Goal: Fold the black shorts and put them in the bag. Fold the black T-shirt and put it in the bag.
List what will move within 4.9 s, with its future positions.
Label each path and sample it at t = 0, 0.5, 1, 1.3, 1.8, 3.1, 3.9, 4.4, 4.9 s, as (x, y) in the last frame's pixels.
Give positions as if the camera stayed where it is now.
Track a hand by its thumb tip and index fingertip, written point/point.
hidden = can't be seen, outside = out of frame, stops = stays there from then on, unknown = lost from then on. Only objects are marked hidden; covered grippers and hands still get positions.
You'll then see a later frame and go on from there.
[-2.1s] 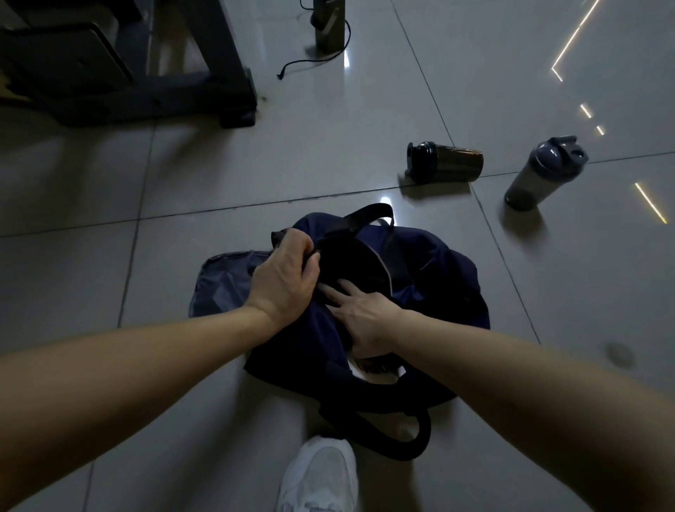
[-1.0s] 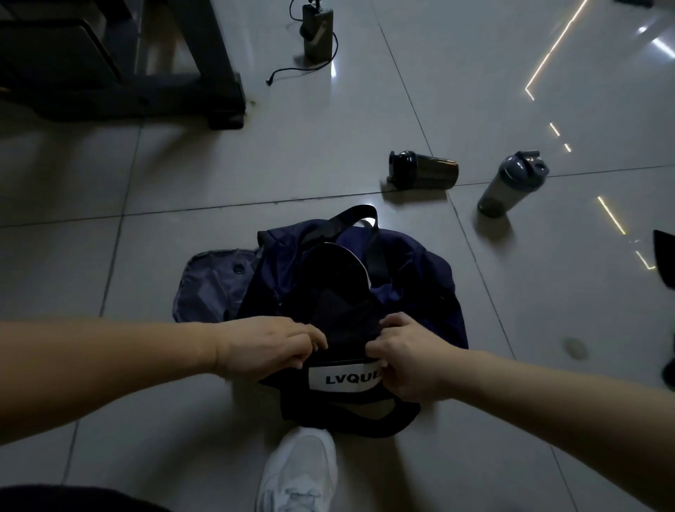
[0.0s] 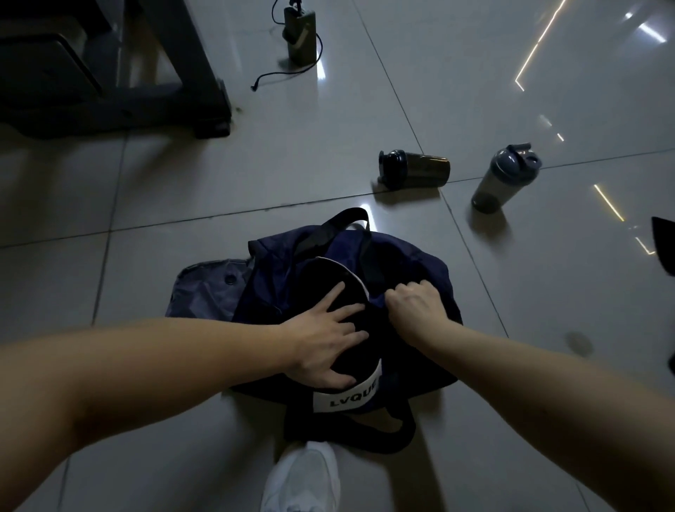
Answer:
navy duffel bag: (346, 317) (352, 320) outside stops
left hand: (356, 375)/(367, 326) (366, 342)/(376, 314) (537, 328)/(550, 278) outside outside outside outside outside unknown
right hand: (389, 304)/(392, 299) (405, 275)/(409, 275) (659, 349)/(670, 344) outside outside outside outside outside unknown

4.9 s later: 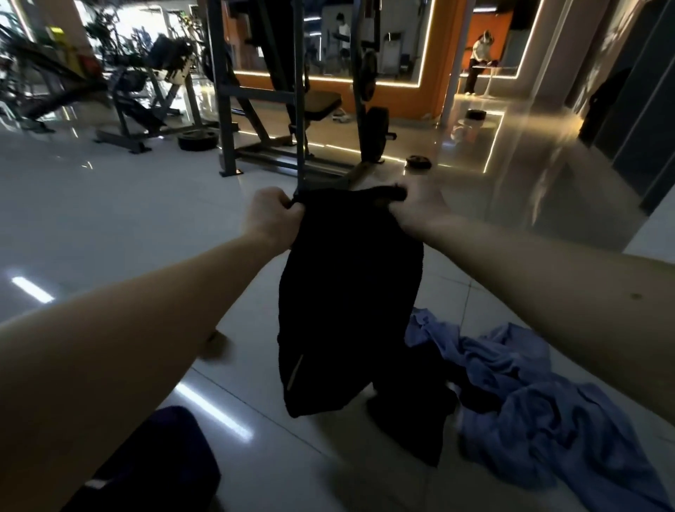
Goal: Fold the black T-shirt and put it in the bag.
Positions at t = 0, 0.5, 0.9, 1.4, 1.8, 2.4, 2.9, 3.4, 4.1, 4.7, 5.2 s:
black shorts: (346, 296) (291, 377) (311, 403) (289, 398) (297, 386) (301, 358) (287, 342) (297, 369) (302, 374) (287, 374) (282, 381)
left hand: (298, 203)/(294, 213) (231, 278)/(224, 281) (254, 315)/(256, 320) (276, 294)/(280, 316) (274, 308)/(245, 325) (201, 296)/(213, 294) (223, 287)/(236, 283) (221, 295)/(242, 288) (255, 307)/(236, 306) (264, 300)/(235, 305) (254, 324)/(269, 296)
right hand: (382, 203)/(379, 198) (397, 304)/(390, 313) (362, 354)/(349, 349) (312, 356)/(319, 364) (355, 311)/(346, 314) (401, 292)/(401, 296) (367, 281)/(371, 278) (384, 293)/(372, 286) (383, 303)/(364, 306) (351, 323)/(357, 294) (351, 328)/(338, 292)

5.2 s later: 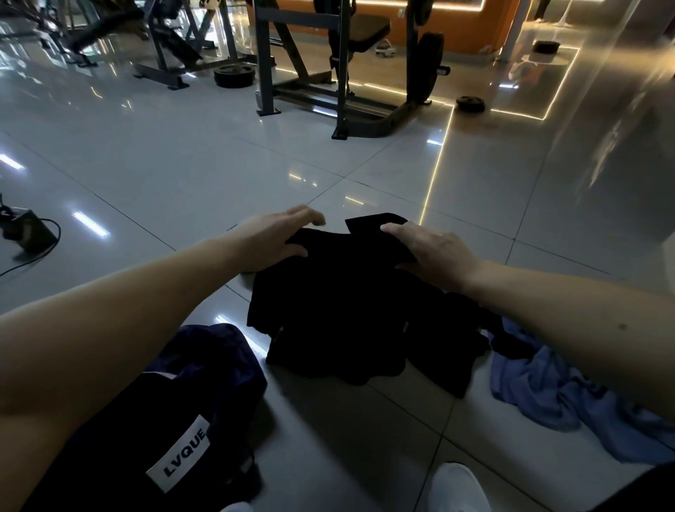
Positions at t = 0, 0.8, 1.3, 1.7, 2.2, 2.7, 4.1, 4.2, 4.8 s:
black shorts: (332, 301) (339, 310) (335, 302) (336, 309) (341, 303) (349, 298) (356, 287) (356, 285) (360, 307)
left hand: (305, 251)/(319, 225) (298, 274)/(295, 259) (310, 238)/(316, 217) (332, 249)/(316, 243) (330, 239)/(310, 242) (367, 235)/(350, 235) (314, 208)/(298, 212) (316, 215)/(319, 229) (327, 270)/(323, 277)
right hand: (396, 262)/(386, 227) (412, 263)/(409, 258) (401, 250)/(392, 228) (390, 244)/(408, 249) (378, 236)/(404, 249) (366, 230)/(370, 236) (365, 224)/(359, 213) (365, 221)/(360, 211) (387, 239)/(401, 248)

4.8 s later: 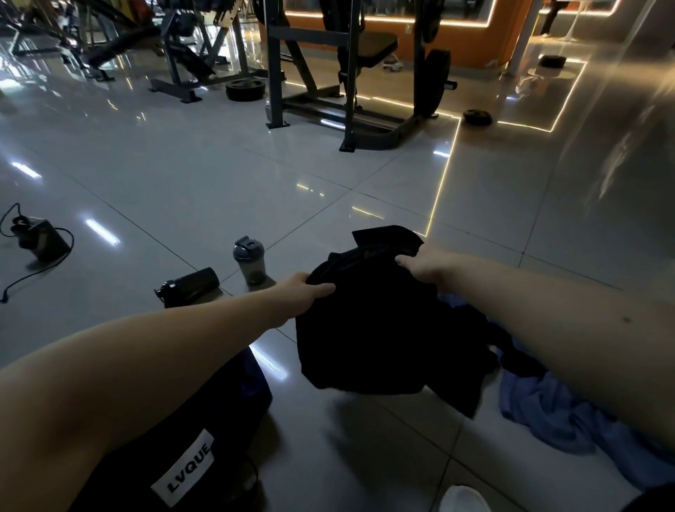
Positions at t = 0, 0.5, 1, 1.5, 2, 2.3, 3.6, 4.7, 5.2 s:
black shorts: (367, 322) (347, 353) (356, 330) (354, 338) (359, 349) (349, 340) (331, 290) (129, 355) (100, 381)
left hand: (335, 285)/(330, 292) (327, 299)/(326, 302) (326, 290)/(313, 266) (331, 324)/(332, 274) (327, 313)/(330, 300) (327, 287)/(321, 294) (326, 265)/(320, 287) (89, 349)/(117, 360) (60, 384)/(88, 389)
right hand: (395, 254)/(409, 263) (402, 312)/(397, 283) (399, 292)/(396, 295) (380, 324)/(381, 307) (387, 315)/(390, 316) (382, 313)/(378, 315) (350, 268)/(340, 248) (157, 331)/(157, 299) (141, 349)/(136, 317)

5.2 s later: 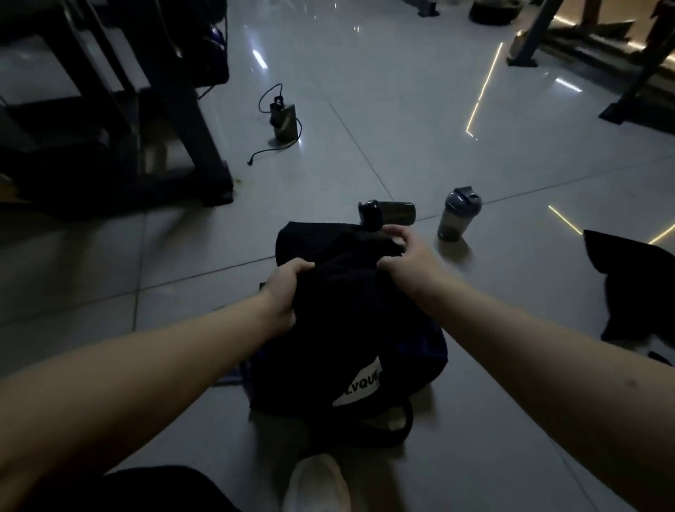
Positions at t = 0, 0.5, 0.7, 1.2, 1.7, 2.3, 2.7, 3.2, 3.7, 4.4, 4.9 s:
navy duffel bag: (346, 359) (346, 359) (346, 359) (347, 342) (345, 343) (347, 349) (348, 352) (349, 353) (348, 347) (347, 352) (340, 356)
black shorts: (340, 274) (334, 280) (329, 296) (371, 276) (349, 265) (345, 321) (346, 333) (341, 343) (335, 345) (331, 333) (328, 342)
left hand: (317, 262)/(326, 275) (340, 287)/(316, 283) (340, 300)/(317, 297) (347, 340)/(336, 329) (359, 387)/(350, 392) (348, 405)/(348, 402) (306, 306)/(315, 302) (315, 313)/(318, 312) (314, 259)/(307, 267) (327, 381)/(322, 373) (320, 383)/(325, 372)
right hand: (382, 265)/(383, 231) (321, 325)/(337, 268) (326, 340)/(330, 283) (386, 300)/(383, 264) (354, 284)/(360, 254) (346, 360)/(349, 315) (344, 376)/(347, 326) (338, 384)/(334, 337) (336, 368)/(329, 323) (348, 367)/(356, 322) (354, 365)/(376, 341)

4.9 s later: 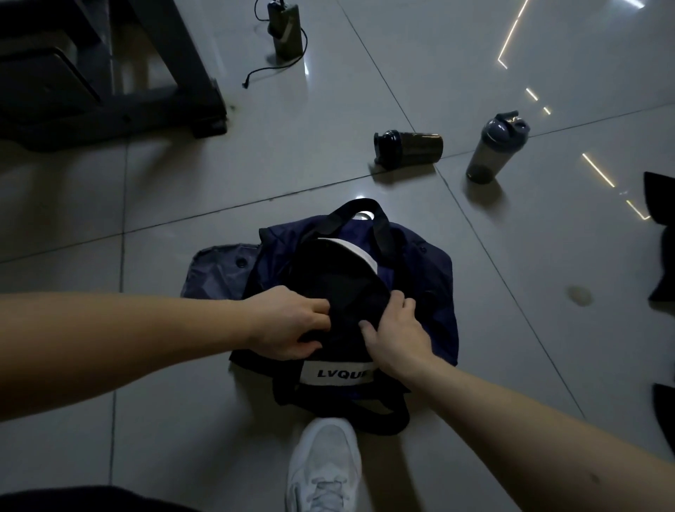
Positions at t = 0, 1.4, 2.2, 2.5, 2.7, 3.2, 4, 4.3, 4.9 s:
navy duffel bag: (348, 311) (357, 301) (353, 296) (354, 297) (357, 307) stops
black T-shirt: (665, 412) (665, 412) (665, 412) (665, 412) (665, 412) (665, 412) (665, 412) outside outside
left hand: (325, 342)/(330, 328) (313, 338)/(351, 316) (343, 304)/(388, 253) (365, 284)/(406, 258) (438, 280)/(481, 246) outside outside outside outside
right hand: (365, 321)/(390, 295) (393, 317)/(406, 237) (416, 305)/(411, 251) (427, 301)/(418, 265) (488, 309)/(477, 253) outside outside outside outside

